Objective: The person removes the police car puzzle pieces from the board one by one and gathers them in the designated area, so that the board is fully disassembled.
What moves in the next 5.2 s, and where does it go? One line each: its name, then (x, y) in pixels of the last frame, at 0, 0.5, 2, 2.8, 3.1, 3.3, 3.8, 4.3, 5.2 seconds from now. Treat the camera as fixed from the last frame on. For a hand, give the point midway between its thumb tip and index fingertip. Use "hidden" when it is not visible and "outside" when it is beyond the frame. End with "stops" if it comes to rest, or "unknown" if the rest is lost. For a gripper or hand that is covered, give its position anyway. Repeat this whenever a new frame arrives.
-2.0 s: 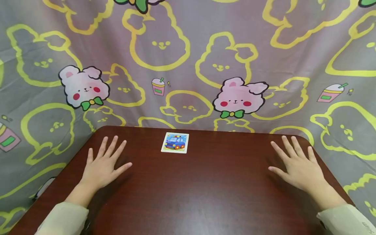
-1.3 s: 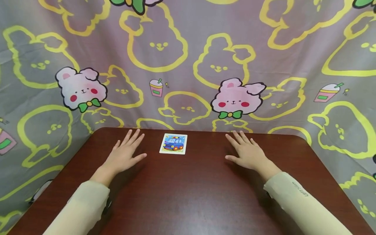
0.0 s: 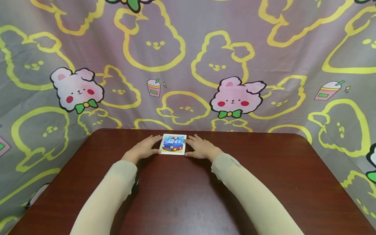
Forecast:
police car puzzle board: (173, 144) (174, 145) (185, 168) (196, 181) (201, 189) (203, 193) (207, 199) stops
left hand: (161, 144) (163, 147) (172, 169) (182, 182) (186, 189) (188, 193) (191, 199) stops

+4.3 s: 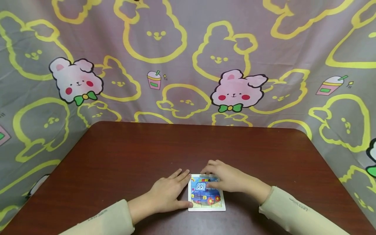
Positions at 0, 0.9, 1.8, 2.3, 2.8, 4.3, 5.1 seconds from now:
blue corner puzzle piece with yellow patch: (196, 181) (196, 181) (195, 180) (195, 180) (194, 179) (230, 170) (238, 171)
right hand: (203, 182) (196, 183) (196, 181) (195, 180) (194, 179) (230, 168) (238, 167)

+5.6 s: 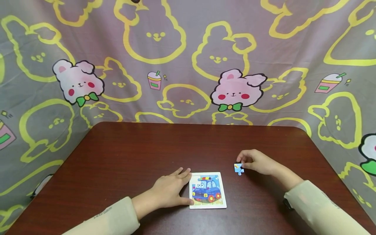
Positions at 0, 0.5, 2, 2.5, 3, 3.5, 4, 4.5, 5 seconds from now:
right hand: (239, 165) (234, 165) (201, 183) (202, 183) (201, 184) (203, 180) (204, 179) stops

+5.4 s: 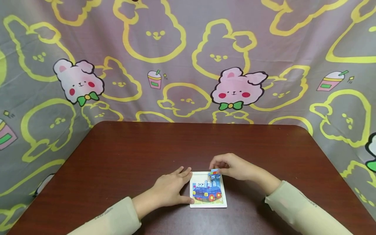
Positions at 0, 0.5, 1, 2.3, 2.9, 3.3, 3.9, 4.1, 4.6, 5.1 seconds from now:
puzzle piece with red siren light: (215, 173) (230, 168) (243, 165) (253, 165) stops
right hand: (213, 172) (228, 168) (241, 164) (252, 163) (250, 164) (237, 167) (214, 182) stops

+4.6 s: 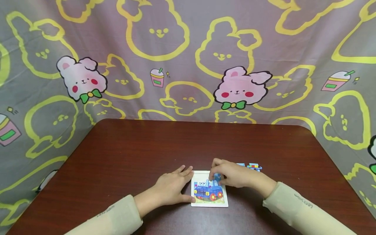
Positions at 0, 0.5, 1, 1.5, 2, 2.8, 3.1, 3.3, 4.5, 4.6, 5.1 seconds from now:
light blue sky corner puzzle piece: (217, 177) (217, 177) (217, 177) (216, 176) (218, 174) (235, 169) (243, 169) (249, 168) (269, 167) stops
right hand: (214, 184) (214, 183) (213, 183) (213, 178) (216, 174) (232, 169) (240, 168) (247, 167) (265, 165) stops

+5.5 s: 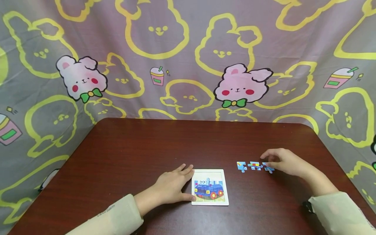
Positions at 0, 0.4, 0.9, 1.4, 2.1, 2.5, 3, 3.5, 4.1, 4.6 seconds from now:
puzzle piece with blue car hood: (200, 186) (200, 186) (200, 186) (200, 186) (199, 186) (199, 185) (200, 185) (198, 184) (206, 177) (219, 175)
right hand: (262, 163) (235, 165) (208, 174) (203, 184) (203, 186) (203, 185) (203, 184) (200, 182) (207, 175) (220, 173)

